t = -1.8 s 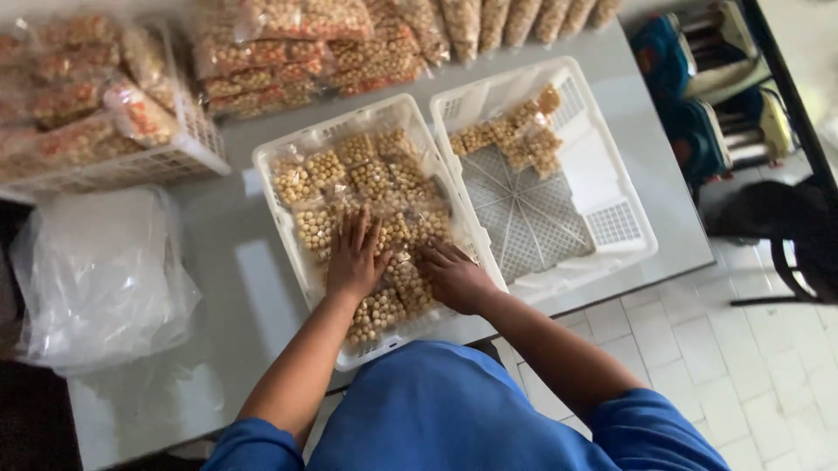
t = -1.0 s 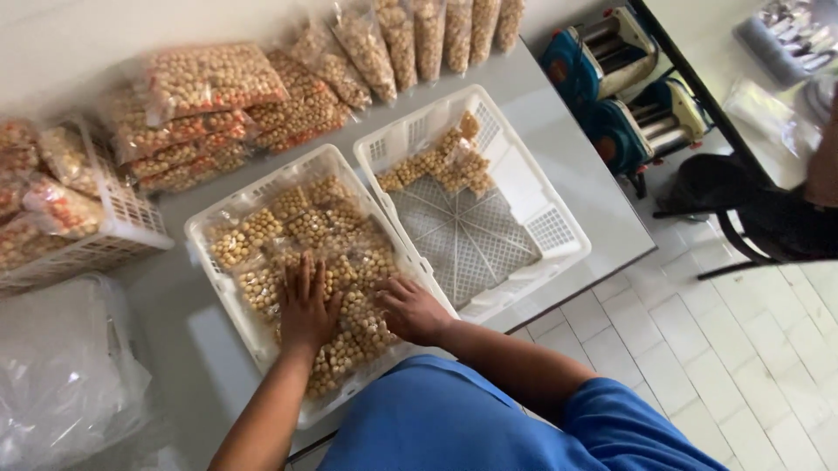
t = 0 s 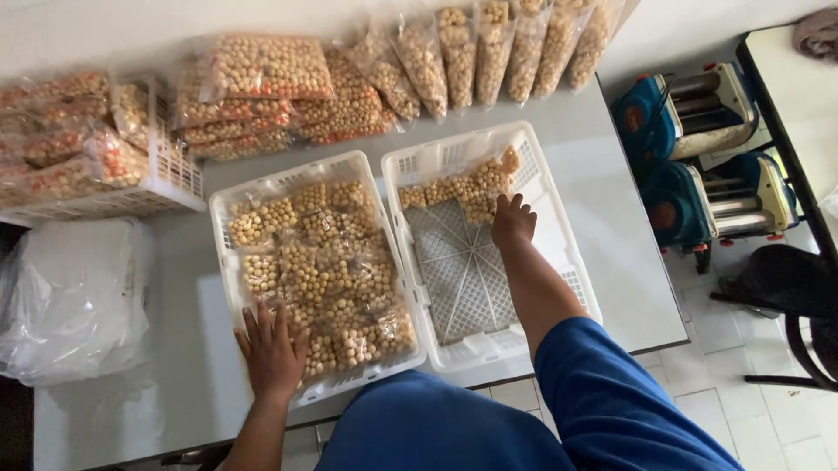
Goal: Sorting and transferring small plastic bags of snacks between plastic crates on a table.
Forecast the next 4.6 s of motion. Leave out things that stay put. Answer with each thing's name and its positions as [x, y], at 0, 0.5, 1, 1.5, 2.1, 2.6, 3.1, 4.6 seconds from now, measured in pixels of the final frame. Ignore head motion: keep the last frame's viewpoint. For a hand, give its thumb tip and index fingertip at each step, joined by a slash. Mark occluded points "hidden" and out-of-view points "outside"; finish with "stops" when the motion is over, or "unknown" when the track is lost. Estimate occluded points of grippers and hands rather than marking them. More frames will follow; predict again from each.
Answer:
small clear bag of round snacks: [500, 205] [497, 228] [484, 285] [331, 320] [314, 333] [334, 315] [326, 234] [320, 225]
small clear snack bag with label: [490, 187] [490, 187] [483, 257] [468, 260] [468, 260] [468, 260] [476, 253] [372, 270]
left hand: [308, 332]/[282, 302] [308, 332]/[282, 304] [306, 343]/[286, 312] [320, 358]/[319, 339] [303, 355]/[297, 358] [324, 337]/[316, 343] [316, 243]/[306, 242] [346, 309]/[346, 285]
right hand: [505, 227]/[500, 203] [507, 245]/[503, 223] [485, 290]/[488, 279] [325, 338]/[328, 340] [315, 348]/[329, 348] [337, 328]/[344, 324] [444, 269]/[447, 262] [353, 289]/[348, 284]

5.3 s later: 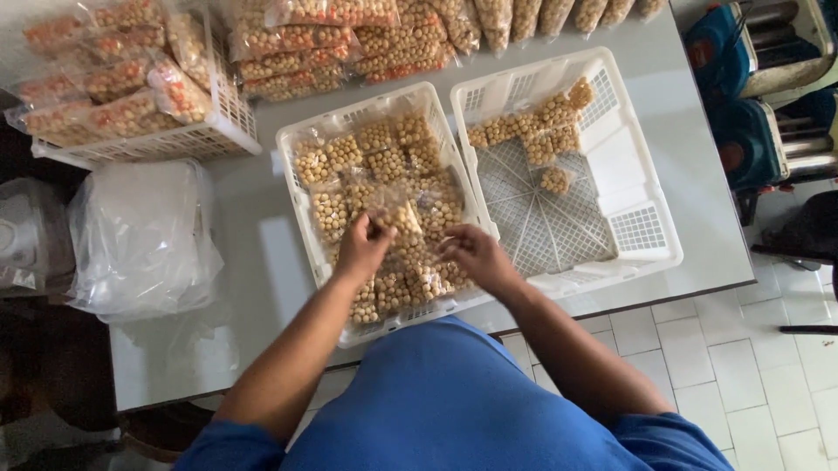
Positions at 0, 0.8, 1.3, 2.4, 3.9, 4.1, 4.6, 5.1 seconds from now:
small clear snack bag with label: [399, 220] [416, 179] [411, 189] [411, 189] [411, 189] [411, 189] hidden hidden
small clear bag of round snacks: [557, 181] [559, 175] [539, 204] [395, 263] [408, 246] [408, 246] hidden hidden
left hand: [403, 234]/[392, 230] [432, 184]/[433, 164] [436, 190]/[431, 159] [404, 264]/[399, 277] [385, 283]/[370, 248] [402, 270]/[386, 228] [411, 236]/[403, 198] [411, 236]/[403, 200]
right hand: [448, 251]/[444, 229] [541, 204]/[553, 174] [535, 212]/[541, 196] [402, 270]/[417, 275] [428, 306]/[415, 273] [428, 295]/[417, 269] [409, 255]/[414, 208] [409, 253]/[414, 206]

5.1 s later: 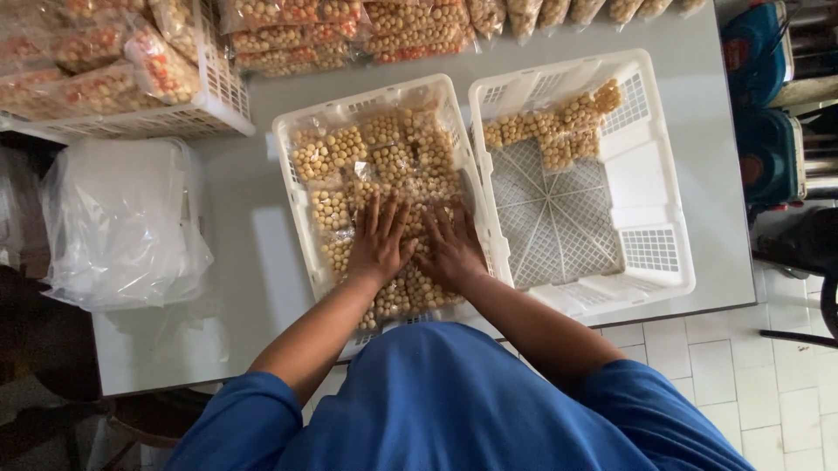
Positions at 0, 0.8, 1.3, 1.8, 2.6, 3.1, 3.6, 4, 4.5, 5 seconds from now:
small clear bag of round snacks: [498, 133] [498, 133] [494, 133] [503, 159] [414, 267] [417, 286] [422, 289] [401, 287] [378, 302] [374, 299]
left hand: [416, 240]/[409, 201] [385, 250]/[359, 207] [362, 266]/[336, 231] [362, 265]/[336, 231] [415, 285]/[413, 294] [427, 321]/[414, 316] [439, 330]/[422, 327] [401, 327]/[391, 319] [369, 347]/[363, 347] [360, 365]/[352, 364]
right hand: [413, 259]/[421, 209] [464, 186]/[463, 160] [489, 174]/[481, 152] [512, 175]/[515, 166] [439, 295]/[424, 288] [419, 306]/[435, 308] [431, 311]/[435, 297] [408, 315]/[418, 310] [367, 329]/[382, 325] [366, 339]/[381, 341]

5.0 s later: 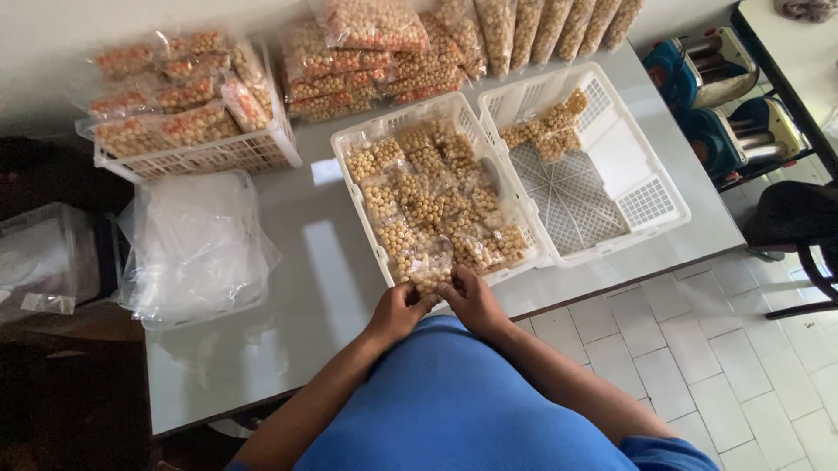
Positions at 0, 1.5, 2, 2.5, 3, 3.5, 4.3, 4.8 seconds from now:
small clear bag of round snacks: [429, 268] [474, 199] stops
small clear bag of round snacks: [551, 145] [551, 145] [551, 145] [546, 152] [552, 170] [492, 226] [471, 248] [476, 239]
left hand: [441, 297]/[431, 303] [491, 215]/[471, 182] [506, 244]/[499, 217] [506, 251]/[500, 222] [507, 247]/[499, 218] [505, 229]/[495, 239] [488, 256]/[477, 259] [477, 251]/[475, 245]
right hand: [437, 285]/[449, 289] [526, 238]/[516, 229] [554, 179]/[547, 171] [548, 160]/[540, 158] [558, 173]/[558, 175] [496, 236]/[496, 229] [478, 246]/[481, 241] [475, 237]/[487, 245]

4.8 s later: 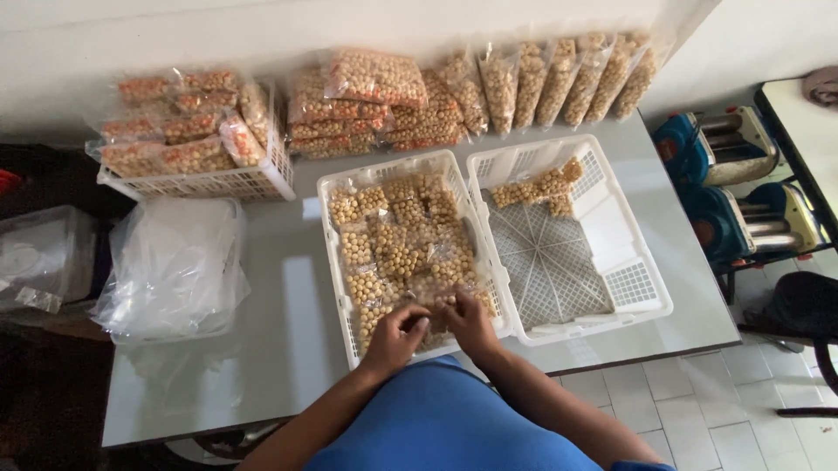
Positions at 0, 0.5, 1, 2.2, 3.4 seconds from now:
small clear bag of round snacks: [433, 304] [429, 281] [422, 218] [414, 215] [414, 215]
small clear bag of round snacks: [550, 183] [550, 183] [550, 183] [519, 223] [411, 294]
left hand: [429, 318]/[430, 310] [429, 286]/[419, 288] [422, 222]/[413, 202] [441, 266]/[435, 229] [411, 304]/[413, 304]
right hand: [429, 303]/[441, 313] [442, 294]/[444, 278] [499, 246]/[494, 239] [526, 227]/[521, 230] [414, 314]/[416, 295]

